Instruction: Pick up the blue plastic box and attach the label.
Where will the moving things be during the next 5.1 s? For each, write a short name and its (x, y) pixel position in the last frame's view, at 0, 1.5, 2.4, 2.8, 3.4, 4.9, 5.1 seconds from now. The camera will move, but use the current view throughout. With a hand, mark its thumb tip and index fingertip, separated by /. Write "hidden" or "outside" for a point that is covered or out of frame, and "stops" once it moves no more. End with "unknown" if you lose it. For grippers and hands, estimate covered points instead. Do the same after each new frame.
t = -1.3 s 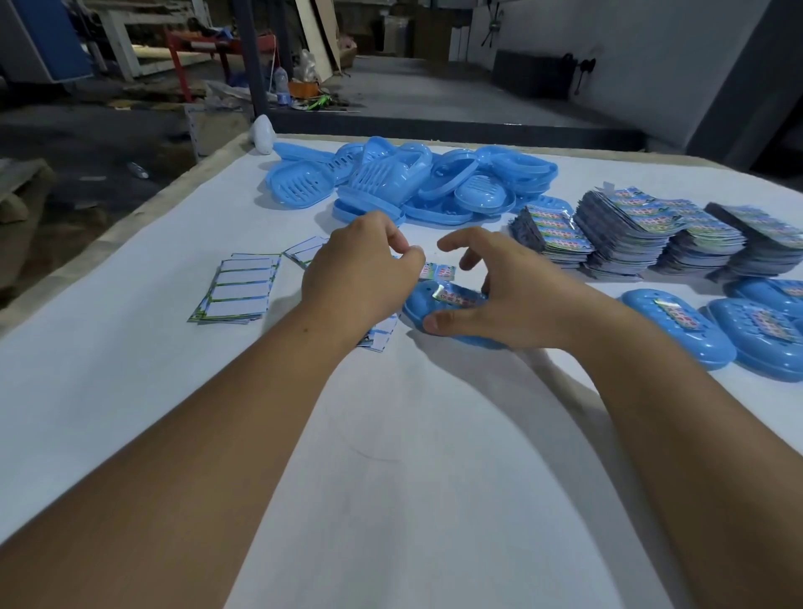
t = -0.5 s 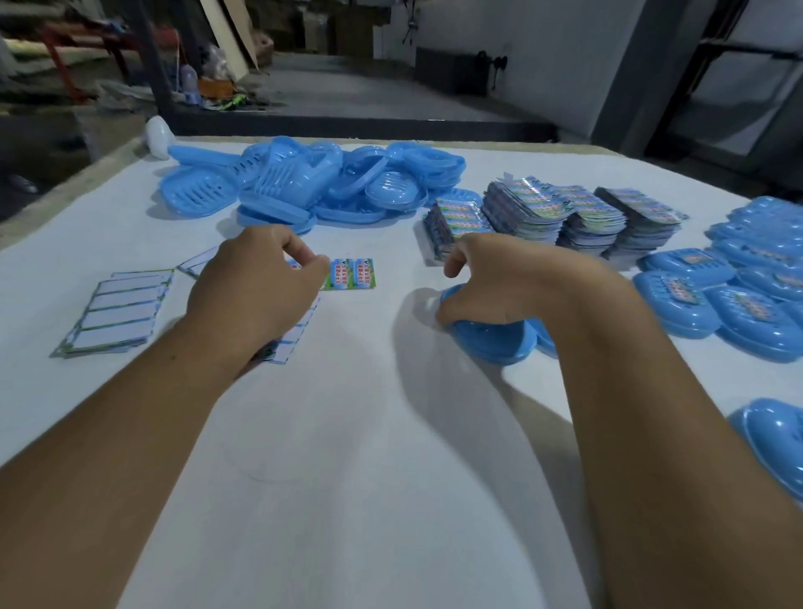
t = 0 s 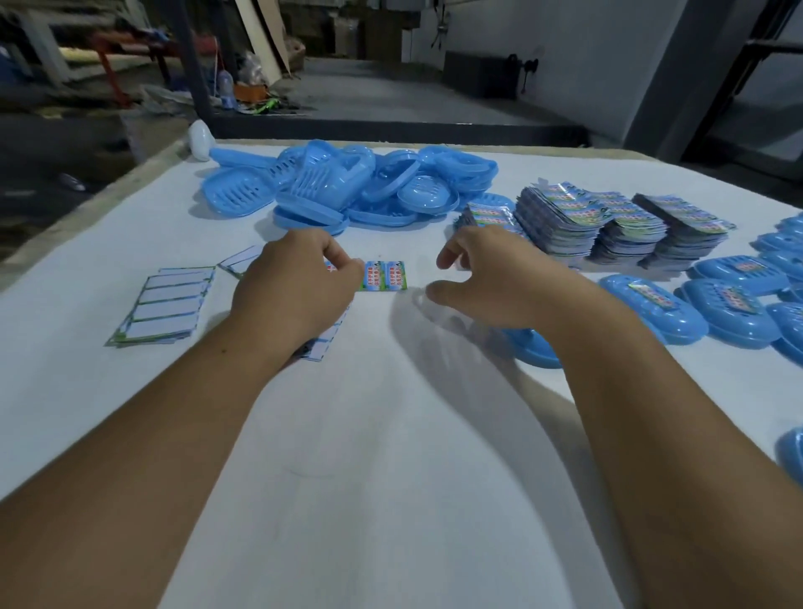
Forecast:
blue plastic soap box: (334, 180) (324, 187) (378, 263) (383, 306) (381, 310) (380, 317) (380, 317)
label backing sheet: hidden (263, 335) (263, 335) hidden hidden (329, 258) (355, 257)
colorful sticker label: hidden (286, 311) hidden hidden hidden (348, 247) (367, 244)
colorful sticker label: hidden (284, 328) hidden hidden hidden (334, 271) (360, 271)
left hand: (359, 257)/(341, 272) (308, 179)/(313, 173) (386, 273)/(381, 232) (377, 337)/(386, 270) (394, 322)/(386, 277) (347, 223)/(300, 215) (349, 224)/(314, 219)
right hand: (427, 284)/(437, 263) (380, 268)/(380, 257) (378, 293)/(381, 236) (391, 336)/(397, 289) (376, 317)/(396, 284) (371, 250)/(407, 226) (386, 243)/(416, 221)

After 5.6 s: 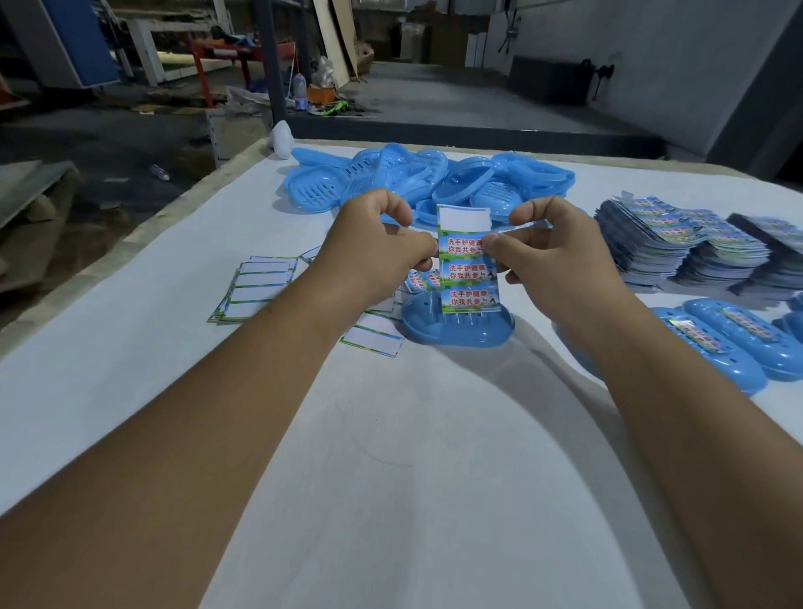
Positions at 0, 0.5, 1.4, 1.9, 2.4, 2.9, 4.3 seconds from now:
label backing sheet: (467, 260) (467, 262) (449, 267) (398, 277) (361, 310) (363, 337) (363, 337)
colorful sticker label: (468, 271) (468, 276) (447, 278) (400, 281) (358, 323) stops
left hand: (436, 238)/(411, 222) (438, 238)/(412, 222) (412, 242)/(399, 232) (381, 250)/(377, 244) (336, 280)/(338, 267) (412, 253)/(405, 266) (445, 224)/(438, 250)
right hand: (485, 228)/(512, 221) (480, 235)/(504, 233) (476, 240)/(476, 264) (482, 246)/(484, 263) (489, 243)/(484, 259) (477, 251)/(489, 273) (465, 244)/(474, 268)

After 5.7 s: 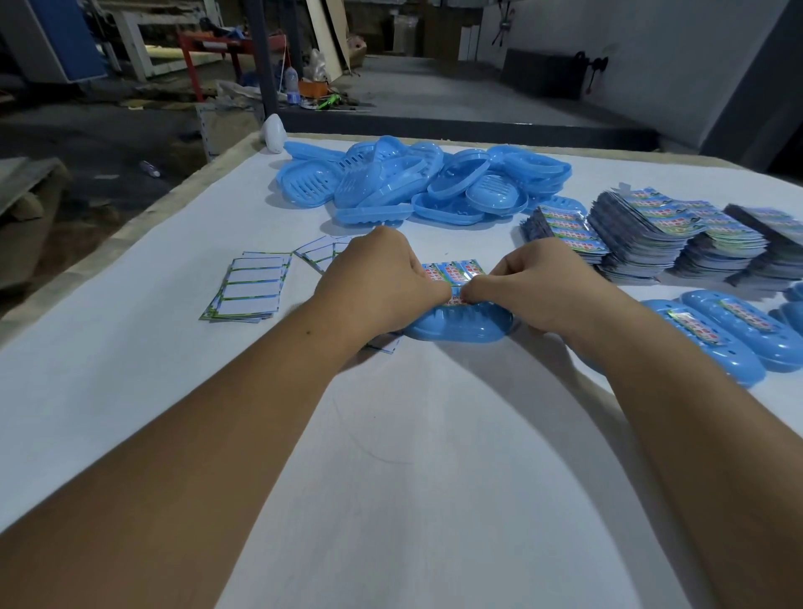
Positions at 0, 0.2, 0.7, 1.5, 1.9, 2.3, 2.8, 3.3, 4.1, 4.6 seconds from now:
blue plastic soap box: (458, 318) (457, 318) (459, 319) (503, 339) (564, 344) (597, 368) stops
blue plastic soap box: (373, 215) (373, 215) (373, 215) (373, 215) (373, 215) (373, 215) (373, 215) (373, 215) (376, 195) (436, 228)
colorful sticker label: (457, 293) (455, 294) (453, 298) (488, 316) hidden hidden hidden hidden hidden hidden
left hand: (439, 287)/(418, 300) (440, 286)/(420, 299) (453, 288)/(418, 292) (425, 253)/(399, 267) (427, 253)/(401, 268) (430, 254)/(402, 269) (402, 242)/(381, 257) (335, 232)/(328, 218) (362, 184)/(353, 182) (393, 191)/(403, 225)
right hand: (457, 291)/(488, 305) (455, 293)/(492, 306) (451, 291)/(498, 307) (449, 332)/(466, 279) (496, 321)/(495, 283) (540, 313)/(514, 285) (511, 300)/(507, 279) (487, 278)/(473, 272) (471, 270)/(470, 267) (450, 275)/(469, 188)

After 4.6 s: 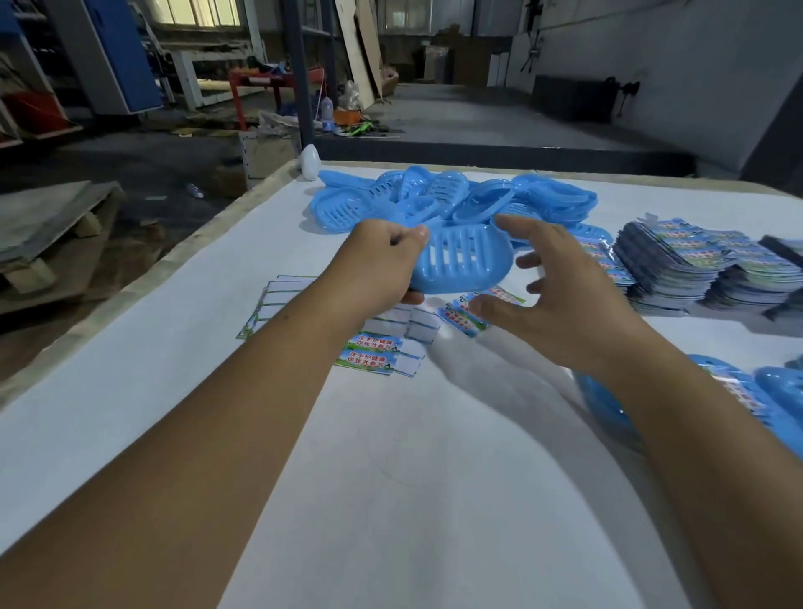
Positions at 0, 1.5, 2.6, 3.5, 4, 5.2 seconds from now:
blue plastic soap box: (459, 259) (475, 330) (479, 335) stops
label backing sheet: (376, 339) (376, 339) (446, 291) (477, 274) (477, 275) (401, 302)
colorful sticker label: (374, 342) (374, 342) (446, 299) (475, 285) (476, 289) (486, 290)
left hand: (420, 222)/(428, 254) (418, 288)/(382, 274) (435, 253)/(432, 235) (462, 284)/(459, 249) (469, 285)/(463, 256) (377, 283)/(372, 274)
right hand: (472, 303)/(493, 220) (480, 330)/(483, 295) (467, 295)/(477, 255) (475, 283)/(483, 297) (469, 279)/(477, 300) (495, 284)/(498, 305)

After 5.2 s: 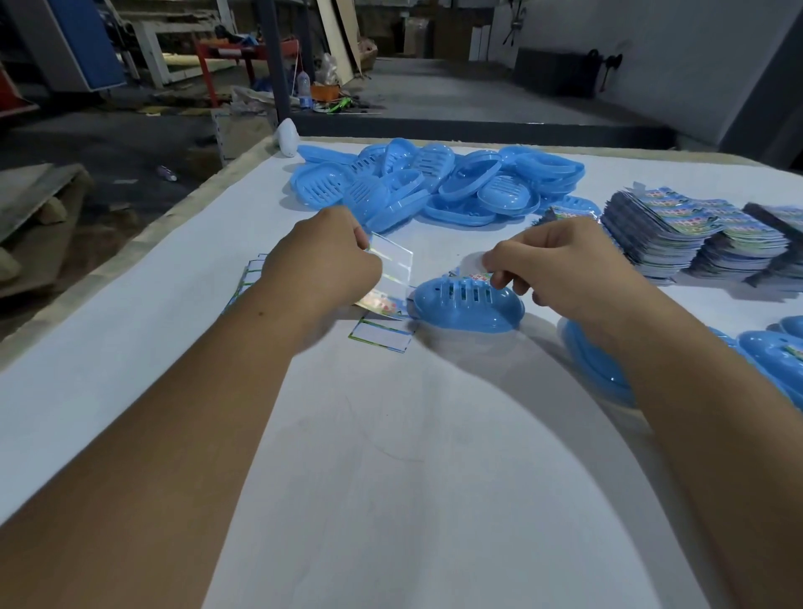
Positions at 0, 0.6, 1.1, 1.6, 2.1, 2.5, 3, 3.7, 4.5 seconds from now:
label backing sheet: (388, 276) (373, 316) (373, 316) (373, 316) (373, 316) hidden hidden hidden hidden
colorful sticker label: (474, 262) (465, 267) (468, 269) (455, 265) (462, 255) (469, 274) (467, 284) stops
left hand: (362, 259)/(357, 249) (411, 261)/(404, 271) (463, 261)/(462, 276) (457, 242)/(443, 266) (440, 244)/(430, 269) (460, 259)/(440, 286) (456, 269)/(433, 292) (455, 277)/(434, 294) (464, 276)/(424, 282)
right hand: (483, 255)/(488, 277) (475, 258)/(482, 281) (468, 262)/(472, 278) (460, 252)/(456, 272) (474, 244)/(482, 270) (481, 260)/(512, 292) (477, 275)/(505, 301) (474, 280)/(503, 299) (470, 279)/(507, 295)

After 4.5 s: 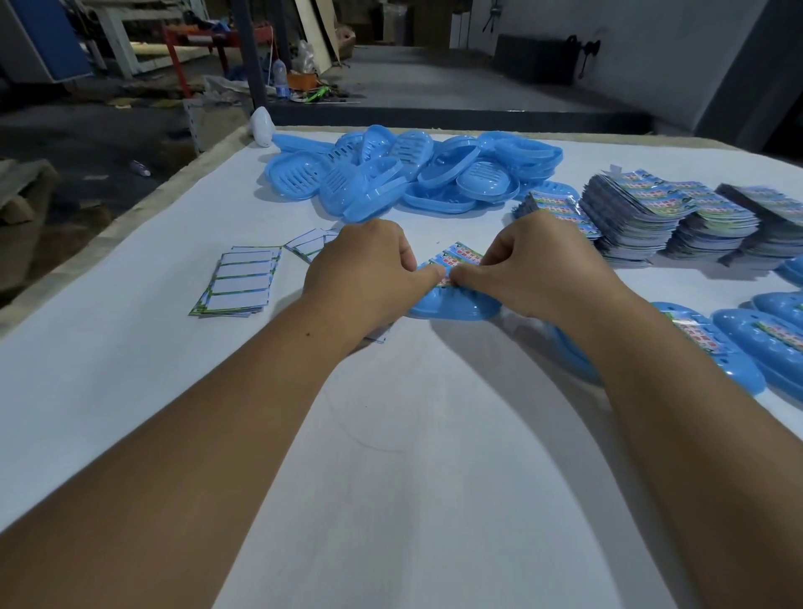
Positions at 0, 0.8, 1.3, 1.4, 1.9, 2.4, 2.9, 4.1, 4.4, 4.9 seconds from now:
blue plastic soap box: (452, 298) (438, 294) (536, 339) (551, 334) (663, 278) (788, 283) (768, 312) hidden hidden hidden
blue plastic soap box: (376, 200) (376, 200) (376, 200) (376, 200) (376, 200) (376, 200) (376, 200) (377, 194) (383, 194) (429, 233)
colorful sticker label: (448, 275) (442, 281) (529, 324) (543, 317) hidden hidden hidden hidden hidden hidden
left hand: (443, 263)/(403, 271) (412, 225)/(391, 249) (419, 231)/(399, 250) (421, 235)/(399, 253) (424, 240)/(405, 255) (424, 244)/(405, 258) (420, 241)/(400, 257) (371, 208)/(356, 191) (380, 200)/(368, 199) (394, 199)/(409, 221)
right hand: (450, 267)/(487, 282) (423, 316)/(413, 255) (485, 347)/(515, 298) (506, 345)/(533, 298) (631, 275)/(639, 263) (729, 266)/(745, 254) (709, 262)/(739, 244) (436, 243)/(433, 233) (445, 230)/(441, 222) (411, 282)/(423, 191)

